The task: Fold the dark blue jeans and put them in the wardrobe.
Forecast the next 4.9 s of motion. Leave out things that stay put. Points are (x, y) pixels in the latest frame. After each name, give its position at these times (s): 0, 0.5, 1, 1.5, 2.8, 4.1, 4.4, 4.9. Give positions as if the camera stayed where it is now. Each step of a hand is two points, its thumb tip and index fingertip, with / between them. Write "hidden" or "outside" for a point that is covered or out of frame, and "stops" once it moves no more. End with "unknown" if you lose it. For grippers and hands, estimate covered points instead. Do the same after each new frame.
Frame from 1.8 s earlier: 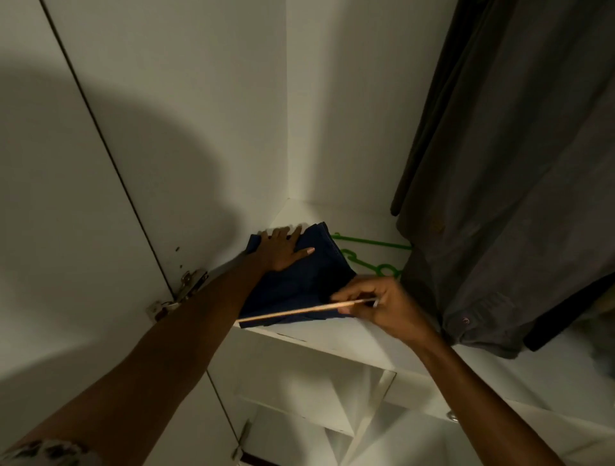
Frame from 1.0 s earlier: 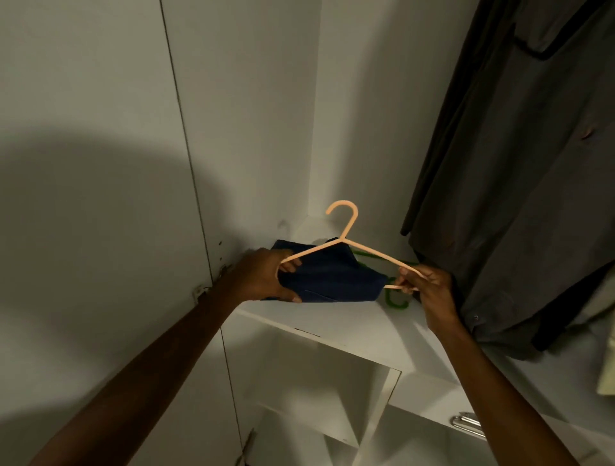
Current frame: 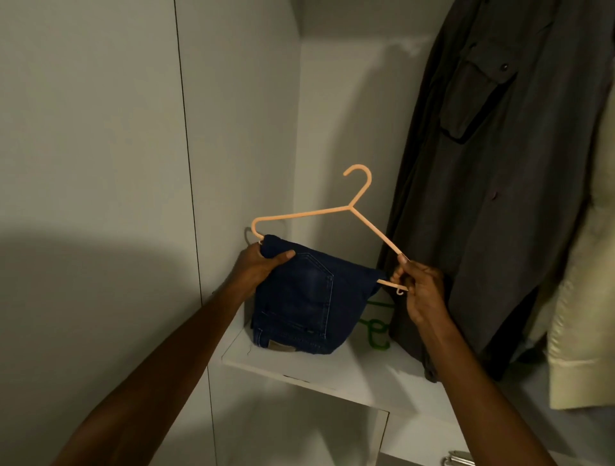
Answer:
dark blue jeans: (309, 296) (326, 277) (315, 218) (341, 141) (373, 56) (299, 30) (284, 50) (300, 54)
peach plastic hanger: (348, 209) (333, 156) (344, 83) outside outside outside outside outside
left hand: (295, 252)/(283, 246) (302, 201)/(305, 215) (310, 144)/(319, 169) (344, 108)/(354, 123) (377, 23)/(381, 33) outside outside (306, 21)/outside
right hand: (398, 257)/(395, 267) (400, 205)/(394, 216) (419, 129)/(417, 152) outside/(461, 21) outside outside outside/(271, 13) (295, 27)/(294, 36)

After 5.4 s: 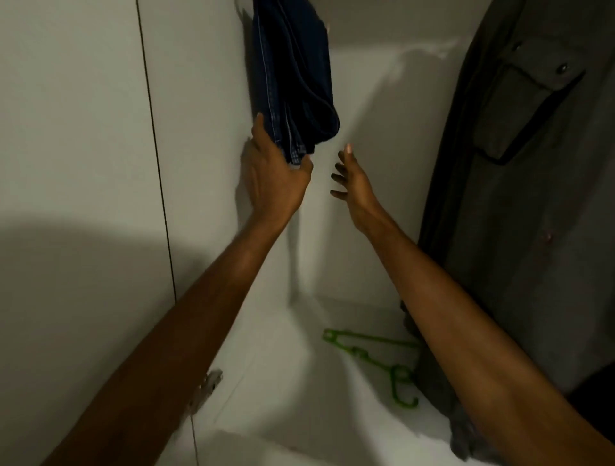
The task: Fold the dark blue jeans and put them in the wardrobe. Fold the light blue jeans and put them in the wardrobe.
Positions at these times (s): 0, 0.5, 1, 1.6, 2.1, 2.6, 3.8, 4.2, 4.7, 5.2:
dark blue jeans: (293, 72) (236, 159) (236, 159) hidden hidden hidden hidden hidden hidden hidden
left hand: (308, 156)/(257, 119) (302, 344)/(299, 314) outside unknown
right hand: (346, 147)/(342, 152) (331, 318)/(341, 308) (288, 458)/(304, 428) outside unknown

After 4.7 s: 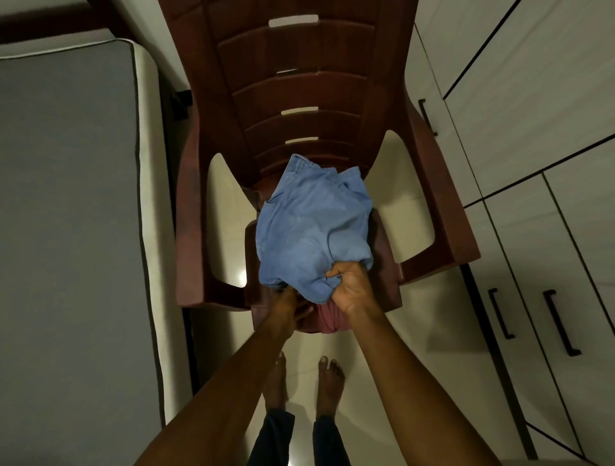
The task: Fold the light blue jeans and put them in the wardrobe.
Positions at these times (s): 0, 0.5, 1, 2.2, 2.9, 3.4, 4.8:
light blue jeans: (312, 229) (308, 236) (300, 202) (567, 250) outside hidden hidden
left hand: (293, 282)/(304, 282) (270, 212)/(272, 224) (271, 191)/(278, 193) (524, 145)/(521, 226) unknown
right hand: (323, 259)/(337, 267) (342, 262)/(339, 258) (356, 279)/(351, 273) outside outside unknown

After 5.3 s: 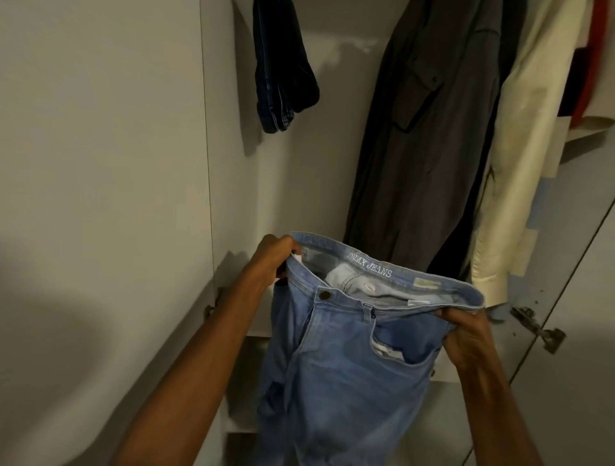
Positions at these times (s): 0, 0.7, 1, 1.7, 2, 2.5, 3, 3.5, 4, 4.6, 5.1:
light blue jeans: (354, 365) (400, 372) (434, 375) (395, 350) (379, 350) (375, 356) (361, 348) (376, 355) (396, 354) (353, 370) (341, 381)
left hand: (297, 253)/(293, 254) (284, 293)/(288, 296) (386, 374)/(370, 341) (362, 358)/(342, 324) (324, 360)/(311, 334) (295, 320)/(302, 303) (290, 281)/(282, 287) (336, 333)/(323, 311) (351, 306)/(333, 312) (330, 266)/(338, 271) (331, 261)/(339, 264)
right hand: (437, 303)/(433, 290) (467, 254)/(469, 262) (418, 248)/(429, 266) (403, 206)/(417, 227) (403, 209)/(418, 230) (436, 223)/(440, 235) (451, 219)/(452, 231) (430, 208)/(435, 225) (436, 208)/(435, 219) (407, 305)/(403, 290) (361, 312)/(386, 314)

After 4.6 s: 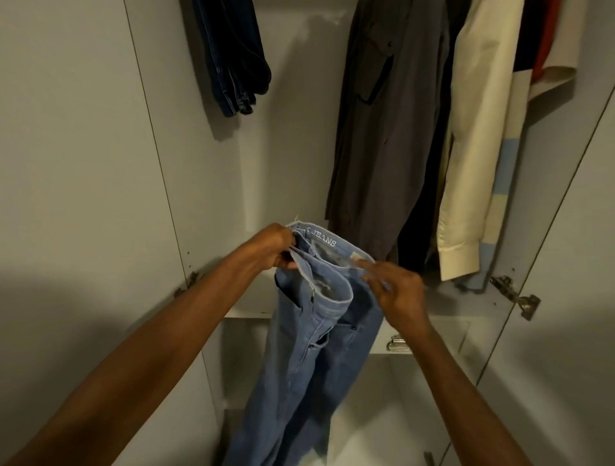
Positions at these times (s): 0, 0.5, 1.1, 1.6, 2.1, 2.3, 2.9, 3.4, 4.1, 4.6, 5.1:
light blue jeans: (312, 341) (299, 352) (330, 378) (316, 391) (293, 402) (310, 392) (295, 355) (296, 320) (289, 295) (291, 328) (294, 315)
left hand: (291, 243)/(298, 248) (290, 238)/(299, 240) (274, 290)/(265, 299) (260, 259)/(267, 269) (266, 264)/(255, 235) (270, 246)/(263, 220) (292, 220)/(283, 200) (264, 198)/(255, 182) (283, 206)/(272, 207) (270, 286)/(265, 290) (277, 385)/(279, 373)
right hand: (365, 276)/(360, 262) (317, 285)/(343, 286) (357, 294)/(361, 284) (358, 283)/(352, 264) (327, 248)/(337, 231) (346, 241)/(350, 222) (367, 239)/(361, 231) (338, 194)/(339, 188) (283, 285)/(296, 261) (286, 302)/(296, 284) (343, 399)/(345, 377)

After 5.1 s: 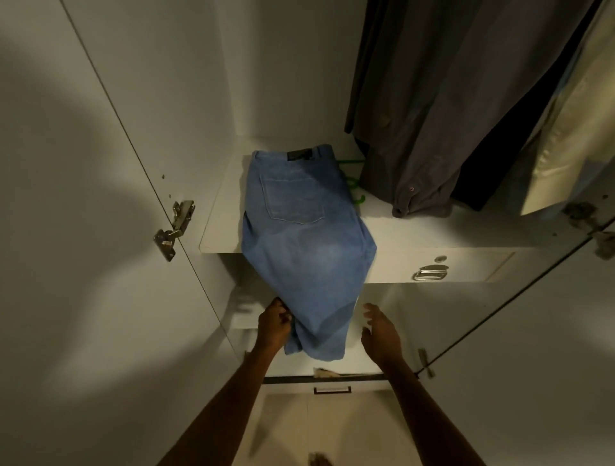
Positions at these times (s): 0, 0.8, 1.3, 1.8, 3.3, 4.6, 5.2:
light blue jeans: (307, 245) (306, 255) (305, 254) (304, 252) (343, 394) outside (338, 291)
left hand: (292, 319)/(295, 309) (298, 331)/(292, 334) (284, 323)/(281, 332) (287, 337)/(285, 329) outside outside (268, 211)/(285, 208)
right hand: (363, 330)/(365, 308) (353, 335)/(356, 339) (352, 348)/(353, 346) (330, 342)/(340, 324) outside outside (397, 212)/(392, 212)

